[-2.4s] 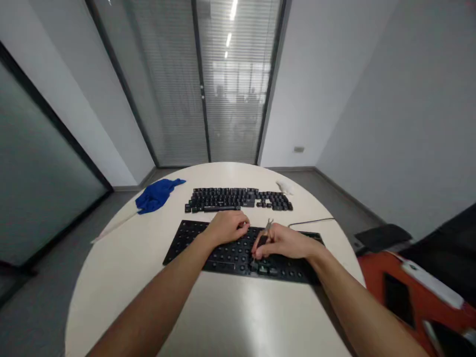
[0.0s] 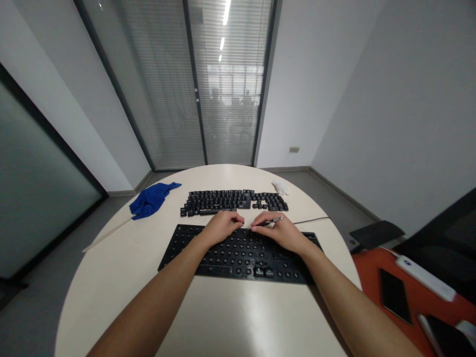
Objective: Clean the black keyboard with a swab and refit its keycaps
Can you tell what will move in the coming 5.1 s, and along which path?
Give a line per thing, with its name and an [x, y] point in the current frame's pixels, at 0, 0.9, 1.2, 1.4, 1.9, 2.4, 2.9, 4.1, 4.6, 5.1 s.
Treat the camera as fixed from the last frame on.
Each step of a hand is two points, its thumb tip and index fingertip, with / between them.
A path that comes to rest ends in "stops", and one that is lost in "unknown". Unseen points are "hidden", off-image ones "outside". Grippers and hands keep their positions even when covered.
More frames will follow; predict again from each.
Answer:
black keyboard base: [240, 255] [240, 255] [240, 255] [240, 255] [240, 255] [240, 255] [240, 255] [226, 251] stops
wire keycap puller: [266, 222] [268, 224] [268, 224] [269, 224] [270, 225] [271, 222] [266, 229] [242, 245] [247, 253] [248, 246]
black keycap: [242, 223] [244, 221] [244, 220] [245, 218] [244, 214] [243, 210] [239, 211] stops
left hand: [241, 224]/[245, 224] [245, 221]/[245, 221] [245, 221]/[246, 220] [246, 218]/[246, 216] [244, 212]/[244, 210] [243, 212]/[244, 208] [245, 252]/[252, 234] [227, 249]/[235, 232] stops
right hand: [251, 228]/[252, 229] [253, 230]/[252, 229] [253, 230]/[253, 230] [254, 230]/[253, 230] [254, 231]/[254, 231] [255, 226]/[255, 230] [255, 225]/[256, 235] [229, 261]/[230, 264] [233, 273]/[230, 268] [244, 254]/[244, 254]

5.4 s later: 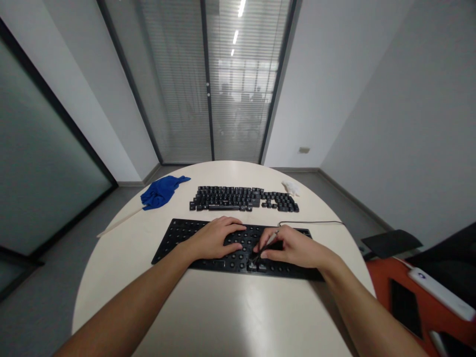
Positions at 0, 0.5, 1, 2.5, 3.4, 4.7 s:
wire keycap puller: [266, 245] [261, 249] [259, 240] [271, 221] [269, 228] [285, 225]
black keycap: [252, 265] [253, 265] [253, 265] [251, 230] [250, 231] [239, 225]
left hand: [241, 247]/[248, 230] [241, 247]/[248, 230] [241, 247]/[248, 230] [250, 238]/[250, 228] [246, 234]/[249, 228] [238, 227]/[244, 224]
right hand: [261, 256]/[261, 254] [256, 260]/[249, 262] [253, 255]/[250, 254] [254, 227]/[258, 224] [255, 232]/[254, 229] [273, 228]/[271, 227]

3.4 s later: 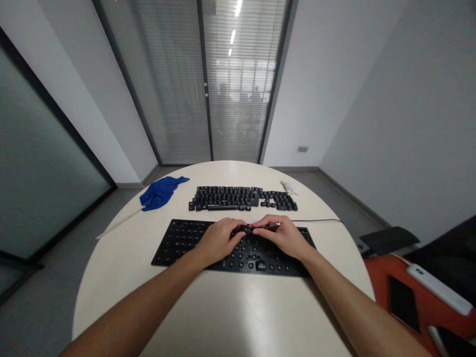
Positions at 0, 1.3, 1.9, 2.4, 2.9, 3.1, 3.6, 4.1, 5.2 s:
wire keycap puller: [266, 227] [282, 223] [288, 223] [290, 224] [291, 223] [291, 223] [291, 223] [279, 231] [257, 241]
black keycap: [248, 230] [237, 224] [245, 225] [263, 212] [261, 210] [261, 208] [260, 207] [255, 208] [255, 208]
left hand: [244, 233]/[247, 227] [236, 226]/[242, 224] [245, 228]/[249, 225] [262, 214]/[266, 210] [262, 211]/[265, 210] [263, 211]/[264, 209] [261, 209]/[263, 206] [260, 224]/[264, 219] [250, 243]/[256, 232]
right hand: [253, 231]/[252, 228] [270, 227]/[268, 226] [276, 227]/[275, 227] [277, 229]/[275, 229] [278, 228]/[276, 228] [278, 228]/[276, 228] [277, 228]/[276, 228] [274, 238]/[273, 235] [250, 253]/[260, 252]

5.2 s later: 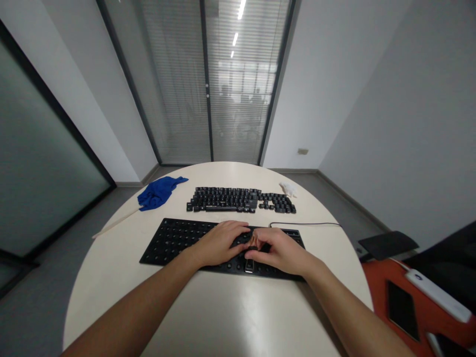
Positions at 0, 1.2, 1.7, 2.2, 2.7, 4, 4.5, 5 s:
wire keycap puller: [253, 244] [262, 254] [260, 251] [263, 237] [269, 226] [269, 231] [268, 233] [267, 238]
black keycap: [249, 266] [248, 268] [249, 267] [252, 258] [250, 236] [247, 235] [245, 232] [241, 230]
left hand: [246, 246]/[252, 234] [239, 259]/[252, 255] [241, 267]/[249, 259] [243, 281]/[253, 255] [245, 242]/[248, 237] [244, 241]/[250, 236] [244, 237]/[251, 230] [244, 229]/[244, 228]
right hand: [245, 256]/[255, 256] [256, 265]/[247, 268] [255, 262]/[248, 266] [252, 254]/[253, 250] [253, 234]/[254, 231] [250, 237]/[249, 234] [251, 237]/[247, 233] [251, 247]/[247, 243]

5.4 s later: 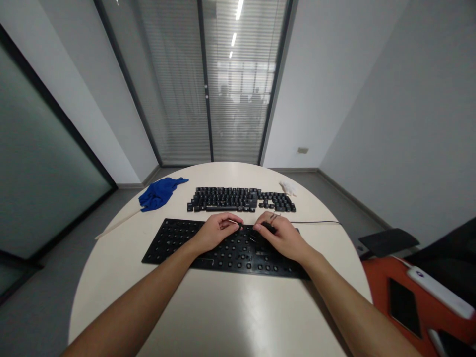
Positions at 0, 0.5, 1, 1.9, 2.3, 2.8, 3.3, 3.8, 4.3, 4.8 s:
wire keycap puller: [266, 225] [256, 229] [260, 224] [261, 208] [261, 208] [260, 210] [266, 208] [302, 198] [303, 203] [298, 203]
black keycap: [239, 226] [242, 226] [248, 220] [256, 208] [256, 208] [253, 204] stops
left hand: [242, 226]/[242, 223] [241, 231]/[240, 216] [242, 233]/[242, 219] [242, 251]/[249, 248] [242, 250]/[248, 248] [245, 257]/[249, 247] [249, 262]/[251, 251] [249, 261]/[252, 252] [249, 260]/[252, 251] [248, 265]/[253, 252]
right hand: [256, 225]/[254, 230] [247, 232]/[246, 224] [251, 224]/[252, 218] [262, 211]/[262, 209] [261, 210]/[261, 207] [255, 217]/[257, 211] [263, 214]/[261, 211] [295, 201]/[304, 199] [301, 202]/[300, 200] [302, 208]/[298, 202]

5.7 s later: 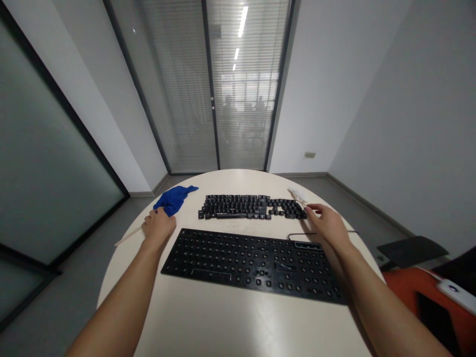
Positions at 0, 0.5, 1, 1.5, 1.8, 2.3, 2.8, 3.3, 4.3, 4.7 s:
black keyboard base: [251, 263] [251, 263] [254, 263] [273, 260] [276, 261] [276, 261] [278, 261] [289, 265] [296, 264] [296, 264]
small brush with long pale handle: [136, 230] [158, 228] [181, 226] [201, 208] [231, 236] [257, 235] [252, 252] [248, 234] [241, 237] [242, 238]
left hand: [170, 218]/[161, 210] [168, 213]/[168, 201] [196, 212]/[206, 200] [205, 203]/[206, 191] [230, 208]/[226, 199] [229, 228]/[230, 210] [212, 234]/[209, 232] [218, 234]/[219, 237] [221, 234]/[221, 237] [222, 234]/[220, 238]
right hand: [306, 208]/[307, 207] [301, 209]/[301, 208] [260, 251]/[253, 241] [287, 246]/[280, 237] [262, 241]/[256, 232] [261, 241]/[264, 250] [257, 247]/[263, 257] [256, 238]/[247, 235] [251, 246]/[241, 238] [252, 246]/[241, 239]

